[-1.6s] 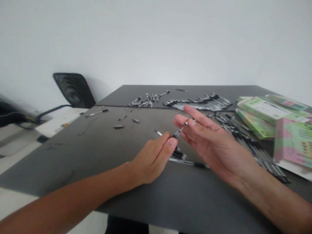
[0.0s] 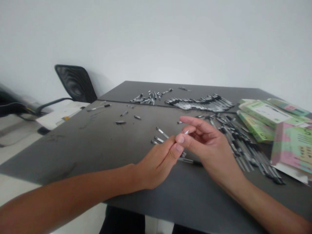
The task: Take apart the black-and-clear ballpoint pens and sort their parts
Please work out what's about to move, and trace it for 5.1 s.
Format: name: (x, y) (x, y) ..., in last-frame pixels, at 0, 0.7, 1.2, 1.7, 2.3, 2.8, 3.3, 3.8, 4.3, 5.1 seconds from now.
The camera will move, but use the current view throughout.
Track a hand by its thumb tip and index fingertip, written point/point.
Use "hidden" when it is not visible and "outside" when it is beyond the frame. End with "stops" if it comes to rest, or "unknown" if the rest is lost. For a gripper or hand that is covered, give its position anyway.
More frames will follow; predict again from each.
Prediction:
clear pen barrel with black grip: (176, 141) (177, 138) (175, 137) (175, 140) (175, 139) (174, 133) (172, 130) stops
left hand: (182, 143)/(181, 156) (180, 141)/(176, 157) (182, 142)/(178, 158) (179, 141)/(176, 159) (179, 141)/(176, 159) (177, 134)/(171, 153) (175, 130)/(172, 146) (175, 129)/(174, 144) (173, 130)/(173, 145) (173, 131)/(174, 146)
right hand: (176, 135)/(178, 119) (181, 130)/(172, 129) (177, 134)/(173, 132) (176, 134)/(172, 131) (177, 134)/(170, 131) (215, 120)/(218, 121) (221, 136)/(221, 134) (223, 136)/(222, 133) (250, 132)/(250, 131) (225, 140)/(221, 136)

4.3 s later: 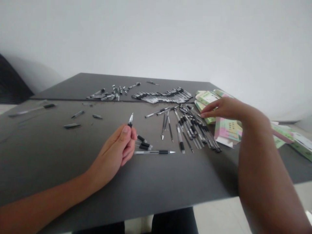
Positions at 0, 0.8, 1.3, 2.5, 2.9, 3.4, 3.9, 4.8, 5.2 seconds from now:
clear pen barrel with black grip: (130, 125) (130, 127) (132, 128) (132, 128) (134, 129) (134, 129) (137, 130) (140, 132) (141, 133)
clear pen cap with black clip: hidden hidden hidden hidden hidden (180, 111) (160, 105) (150, 116) (148, 120)
left hand: (132, 125)/(135, 140) (131, 126)/(136, 141) (133, 128)/(137, 143) (134, 128)/(138, 143) (133, 128)/(138, 144) (134, 128)/(139, 145) (137, 129)/(139, 145) (137, 133)/(145, 141) (137, 134)/(146, 143)
right hand: (202, 116)/(202, 116) (185, 126)/(184, 123) (194, 128)/(192, 125) (191, 115)/(191, 115) (184, 109)/(185, 111) (180, 111)/(182, 112) (163, 105)/(163, 107) (152, 114)/(147, 113) (149, 117)/(144, 117)

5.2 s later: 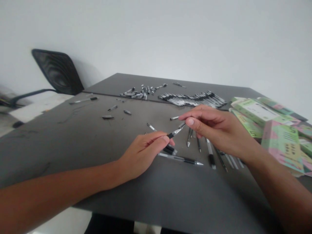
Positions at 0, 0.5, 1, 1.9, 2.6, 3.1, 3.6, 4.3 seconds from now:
clear pen barrel with black grip: (170, 136) (170, 135) (170, 134) (169, 130) (194, 109) (166, 98) (161, 101) (161, 101)
clear pen cap with black clip: (182, 125) (182, 127) (177, 128) (177, 122) hidden hidden hidden hidden
left hand: (166, 136)/(173, 147) (167, 135)/(173, 147) (169, 136)/(174, 142) (167, 133)/(167, 145) (167, 132)/(175, 149) (177, 149)/(179, 153) (186, 162)/(181, 160) (185, 166)/(182, 158)
right hand: (185, 121)/(177, 120) (183, 121)/(176, 121) (180, 125)/(172, 123) (177, 125)/(171, 107) (205, 101)/(197, 102) (165, 99)/(166, 101) (161, 102)/(163, 102) (163, 102)/(165, 103)

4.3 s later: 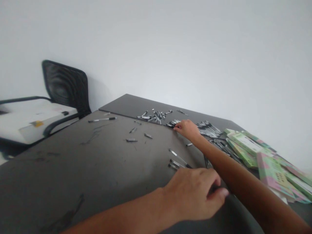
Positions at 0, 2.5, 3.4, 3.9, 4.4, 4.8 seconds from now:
right hand: (175, 128)/(175, 128) (225, 111)/(226, 104) (239, 163)/(237, 163) (237, 171)/(237, 171) (238, 176)/(241, 177) (237, 175)/(245, 179)

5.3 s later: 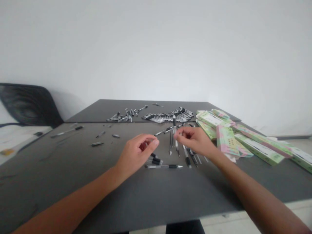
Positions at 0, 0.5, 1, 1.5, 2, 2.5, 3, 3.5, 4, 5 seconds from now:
clear pen barrel with black grip: (175, 130) (154, 147) (153, 144) (154, 146) (154, 146) (162, 156) (164, 158) (161, 158) (161, 157) (156, 146)
thin black ink refill: hidden hidden hidden hidden (202, 133) (190, 127) (198, 133) (196, 131) (180, 141) hidden
left hand: (156, 141)/(156, 142) (157, 141)/(157, 144) (156, 141)/(154, 143) (157, 144)/(155, 145) (158, 144)/(156, 145) (167, 156)/(164, 156) (168, 161)/(165, 157) (167, 161)/(164, 157) (166, 159)/(162, 157) (159, 149)/(157, 147)
right hand: (174, 136)/(177, 140) (172, 139)/(173, 138) (201, 137)/(204, 139) (199, 138)/(205, 142) (200, 131)/(203, 135) (192, 118)/(191, 125) (195, 129)/(196, 135) (193, 128)/(195, 135) (176, 146)/(176, 145) (200, 142)/(198, 141)

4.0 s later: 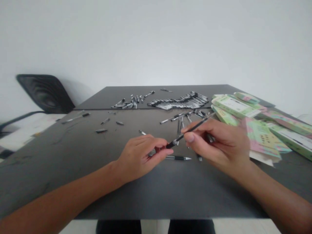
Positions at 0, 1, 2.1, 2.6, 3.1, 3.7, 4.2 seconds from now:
clear pen barrel with black grip: (165, 148) (160, 136) (162, 137) (163, 137) (165, 141) (163, 140) (162, 137)
left hand: (171, 151)/(166, 148) (162, 138)/(160, 137) (164, 141)/(162, 139) (164, 141)/(162, 140) (165, 143)/(164, 142) (165, 142)/(163, 142) (163, 139)/(162, 139)
right hand: (184, 136)/(184, 136) (215, 131)/(213, 130) (220, 123)/(219, 124) (220, 122)/(219, 122) (213, 113)/(208, 112) (207, 116)/(211, 113) (212, 94)/(206, 91)

